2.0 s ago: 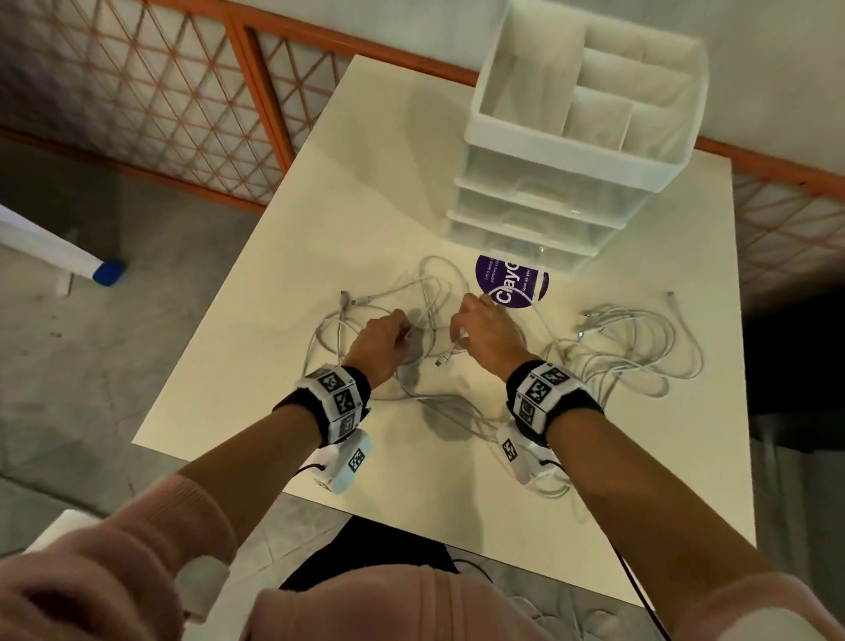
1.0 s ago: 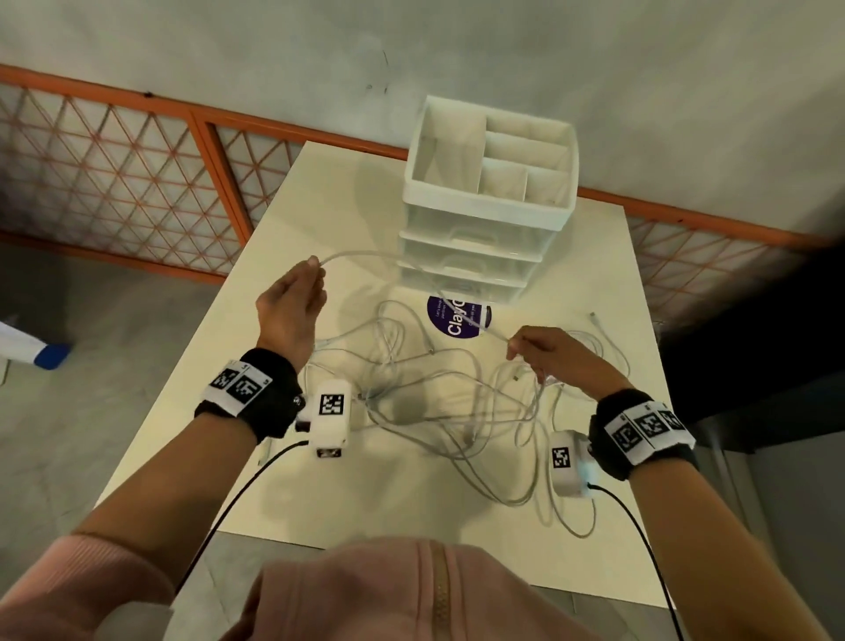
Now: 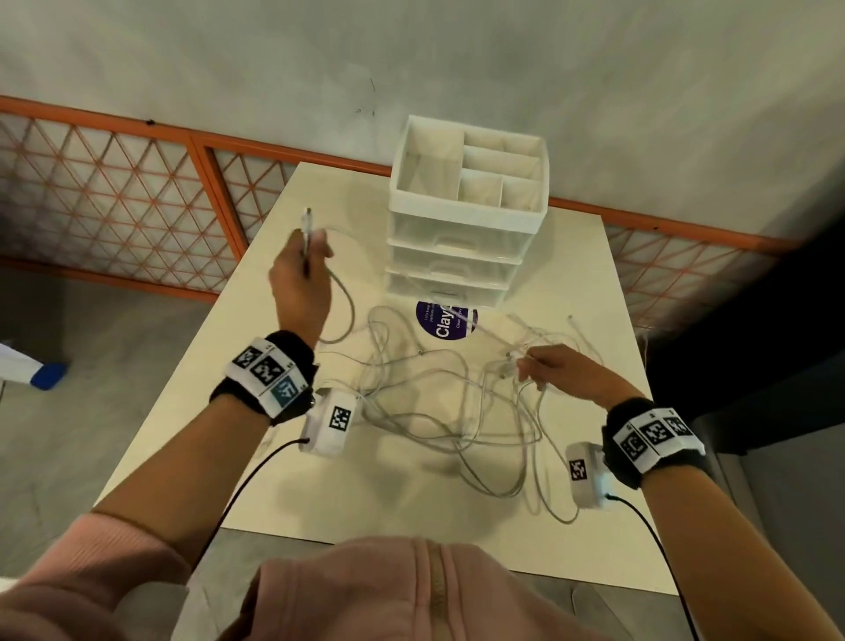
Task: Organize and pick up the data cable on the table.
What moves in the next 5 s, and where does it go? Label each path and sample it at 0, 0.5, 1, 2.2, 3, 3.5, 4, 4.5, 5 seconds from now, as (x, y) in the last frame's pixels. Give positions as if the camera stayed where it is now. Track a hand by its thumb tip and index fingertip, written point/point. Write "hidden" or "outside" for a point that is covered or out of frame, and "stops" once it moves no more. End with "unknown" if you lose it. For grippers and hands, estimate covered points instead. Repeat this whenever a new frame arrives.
bunch of white data cables: (442, 383) (449, 379) (429, 375) (411, 350) (409, 340) (439, 347) (452, 360) (452, 363) (450, 346)
left hand: (318, 234)/(330, 255) (461, 336)/(450, 346) (379, 269)/(360, 277) (407, 264)/(395, 278) (366, 175)/(374, 210) (423, 267)/(417, 285) (355, 291)/(339, 290) (419, 264)/(414, 277) (331, 233)/(320, 252)
right hand: (518, 360)/(523, 383) (466, 301)/(460, 304) (509, 321)/(506, 321) (439, 270)/(428, 269) (398, 326)/(408, 335) (438, 264)/(445, 279) (524, 247)/(511, 282) (455, 273)/(465, 289) (536, 195)/(541, 208)

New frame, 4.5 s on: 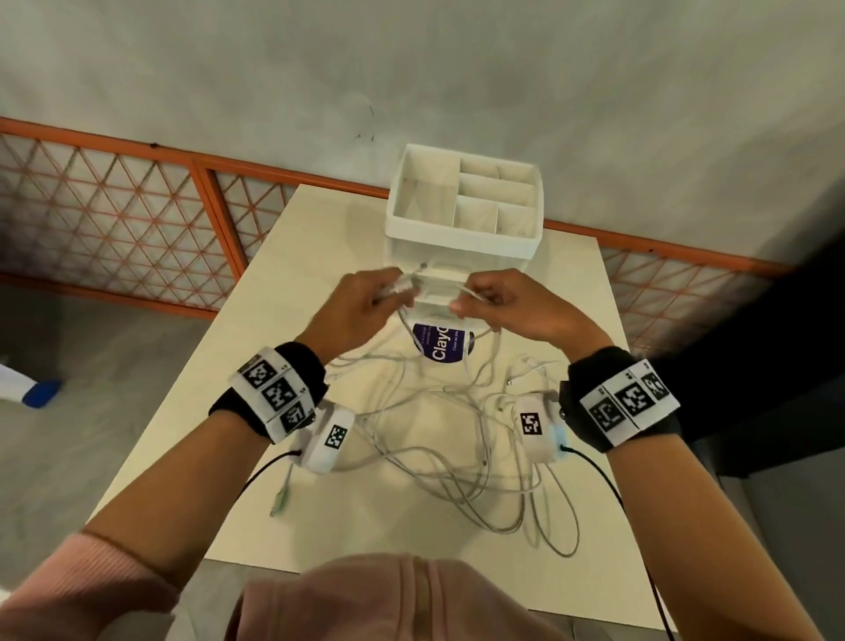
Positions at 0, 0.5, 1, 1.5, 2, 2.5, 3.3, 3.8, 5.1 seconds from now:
bunch of white data cables: (446, 391) (444, 374) (424, 377) (448, 358) (416, 368) (402, 333) (441, 361) (446, 330) (459, 335)
left hand: (413, 292)/(408, 305) (326, 259)/(316, 278) (345, 287)/(325, 295) (373, 296)/(354, 302) (380, 300)/(381, 297) (383, 224)/(392, 258) (431, 334)/(417, 320) (366, 224)/(348, 266) (337, 218)/(333, 241)
right hand: (449, 302)/(460, 316) (530, 224)/(534, 237) (487, 324)/(478, 300) (387, 373)/(379, 359) (403, 301)/(402, 305) (365, 346)/(378, 340) (453, 317)/(459, 323) (446, 336)/(459, 343) (492, 330)/(506, 347)

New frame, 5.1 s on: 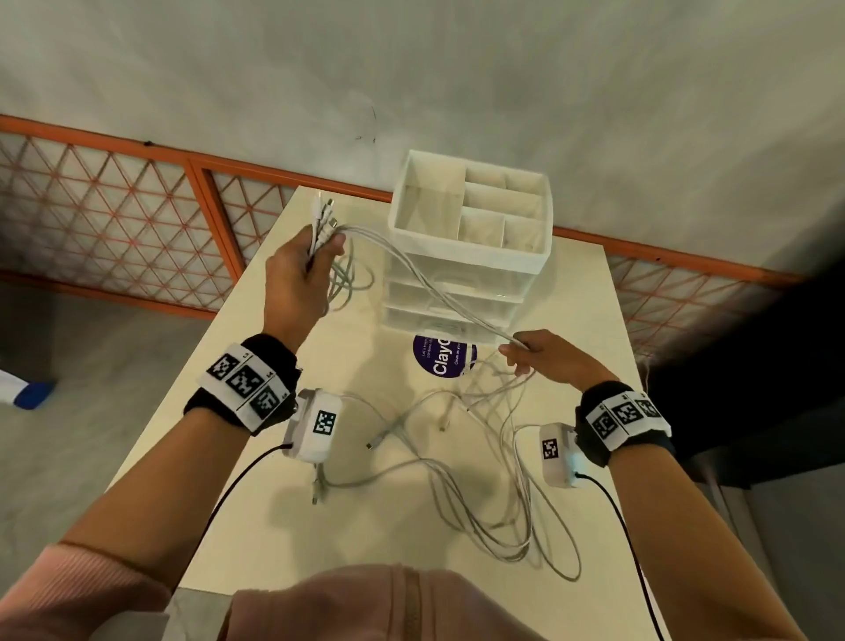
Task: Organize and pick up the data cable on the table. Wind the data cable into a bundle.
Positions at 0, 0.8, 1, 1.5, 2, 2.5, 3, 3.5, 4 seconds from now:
bunch of white data cables: (462, 357) (462, 365) (461, 368) (426, 387) (407, 385) (438, 382) (430, 358) (454, 378) (474, 344)
left hand: (335, 234)/(330, 258) (307, 282)/(303, 301) (314, 279)/(309, 298) (324, 288)/(313, 306) (339, 308)/(326, 325) (415, 319)/(398, 313) (421, 261)/(428, 300) (445, 358)/(424, 343) (420, 268)/(415, 288)
right hand: (497, 349)/(511, 367) (527, 330)/(561, 364) (531, 339)/(553, 378) (449, 361)/(454, 334) (422, 413)/(419, 413) (450, 325)/(442, 318) (389, 367)/(400, 323) (460, 359)/(477, 361) (454, 357)/(482, 368)

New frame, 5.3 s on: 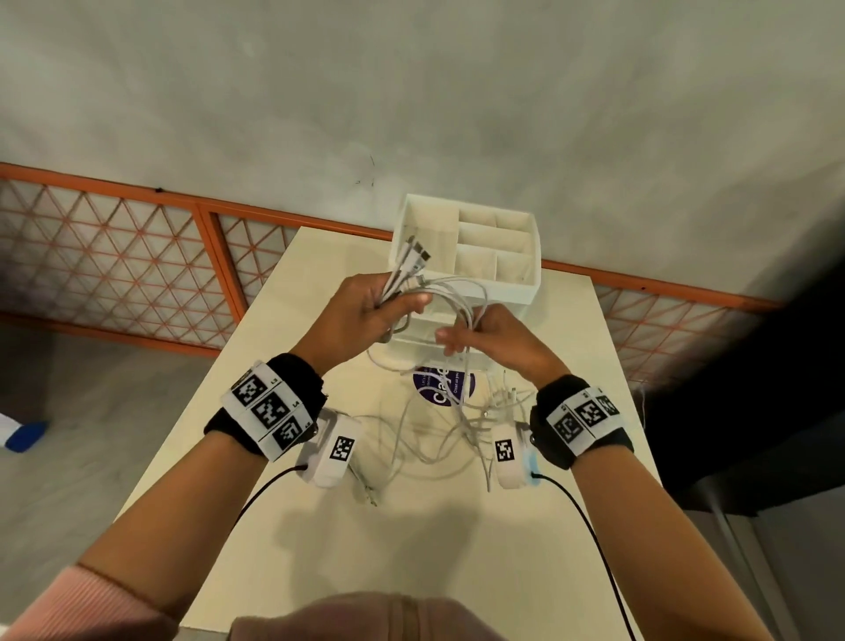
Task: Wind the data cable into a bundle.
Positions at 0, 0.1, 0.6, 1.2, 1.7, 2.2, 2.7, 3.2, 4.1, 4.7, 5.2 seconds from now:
bunch of white data cables: (456, 363) (457, 362) (463, 355) (476, 376) (475, 378) (467, 366) (460, 369) (460, 371) (456, 372) (466, 371) (462, 357)
left hand: (424, 296)/(414, 314) (409, 288)/(403, 310) (389, 368)/(378, 381) (456, 338)/(437, 310) (447, 335)/(441, 346) (443, 265)/(432, 283) (400, 268)/(386, 282) (424, 275)/(417, 283) (384, 234)/(373, 250) (461, 280)/(458, 291) (367, 327)/(355, 309)
right hand: (437, 333)/(442, 342) (440, 353)/(456, 369) (491, 295)/(487, 317) (479, 371)/(481, 377) (482, 386)/(477, 358) (488, 361)/(492, 363) (523, 370)/(526, 391) (492, 323)/(498, 303) (514, 500)/(522, 494) (466, 332)/(469, 322) (501, 352)/(509, 369)

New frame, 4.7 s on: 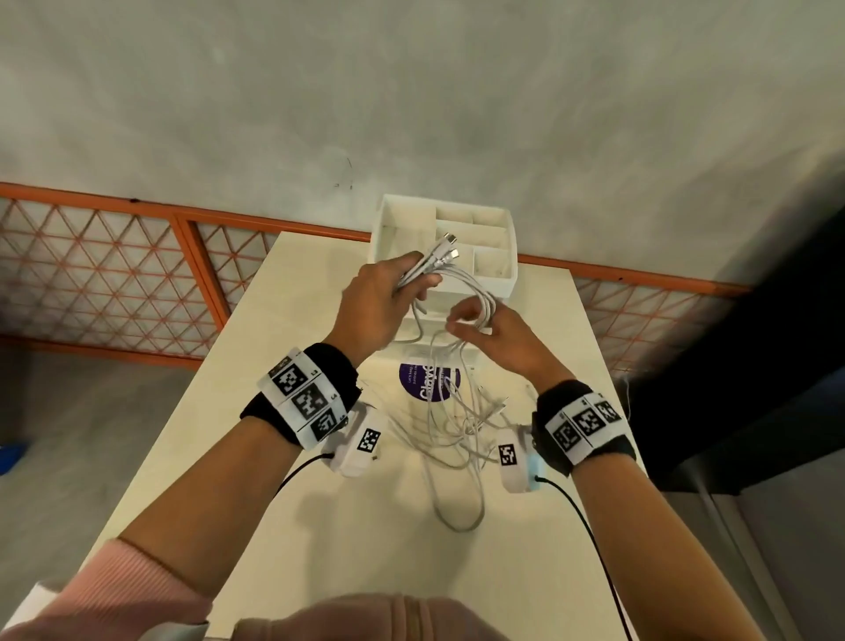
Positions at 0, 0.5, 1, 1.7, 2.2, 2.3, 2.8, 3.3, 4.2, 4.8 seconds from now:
bunch of white data cables: (446, 363) (444, 351) (456, 386) (423, 357) (379, 341) (381, 344) (391, 361) (416, 393) (409, 393) (449, 405)
left hand: (437, 274)/(434, 285) (349, 326)/(337, 309) (453, 346)/(445, 296) (374, 353)/(352, 345) (350, 309)/(325, 323) (359, 316)/(332, 328) (376, 347)/(352, 353) (408, 307)/(414, 336) (333, 269)/(348, 297) (451, 363)/(448, 367)
right hand: (446, 326)/(449, 316) (481, 344)/(489, 360) (448, 322)/(451, 345) (479, 360)/(492, 367) (395, 389)/(410, 368) (385, 425)/(373, 421) (364, 425)/(360, 421) (410, 317)/(416, 312) (464, 398)/(458, 400) (457, 360)/(452, 367)

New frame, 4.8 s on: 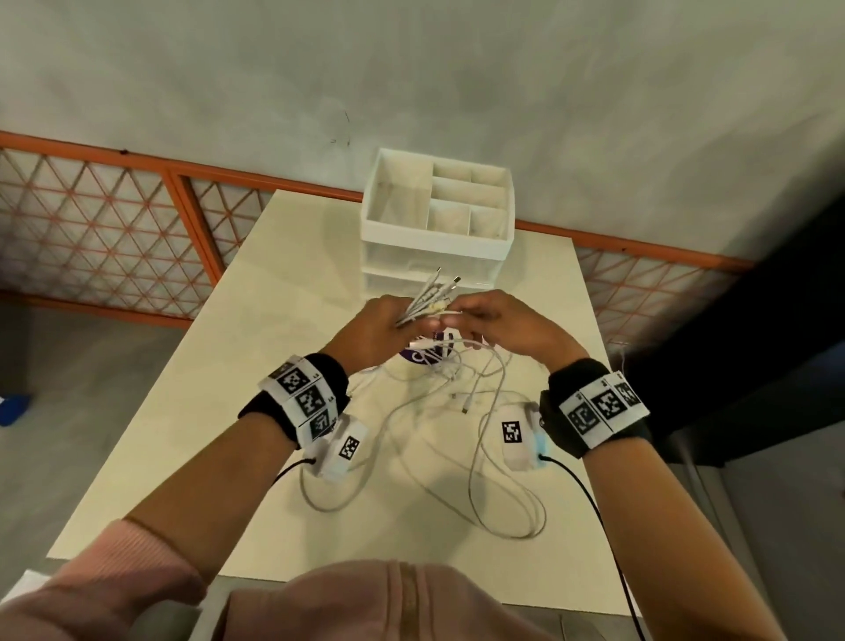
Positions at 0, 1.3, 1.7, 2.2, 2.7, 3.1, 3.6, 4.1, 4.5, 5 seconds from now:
bunch of white data cables: (436, 363) (426, 373) (421, 372) (415, 387) (422, 376) (417, 373) (414, 376) (402, 369) (396, 353) (383, 329)
left hand: (439, 322)/(437, 326) (381, 280)/(379, 305) (359, 314)/(327, 326) (330, 350)/(324, 339) (374, 345)/(361, 348) (398, 346)/(390, 351) (393, 350)/(380, 363) (400, 279)/(387, 303) (403, 260)/(413, 278) (385, 219)/(379, 247)
right hand: (446, 319)/(441, 326) (473, 336)/(474, 341) (528, 321)/(524, 328) (477, 394)/(472, 380) (486, 327)/(487, 333) (432, 308)/(436, 307) (461, 310)/(461, 306) (409, 313)/(412, 307) (367, 341)/(369, 299) (365, 345)/(375, 348)

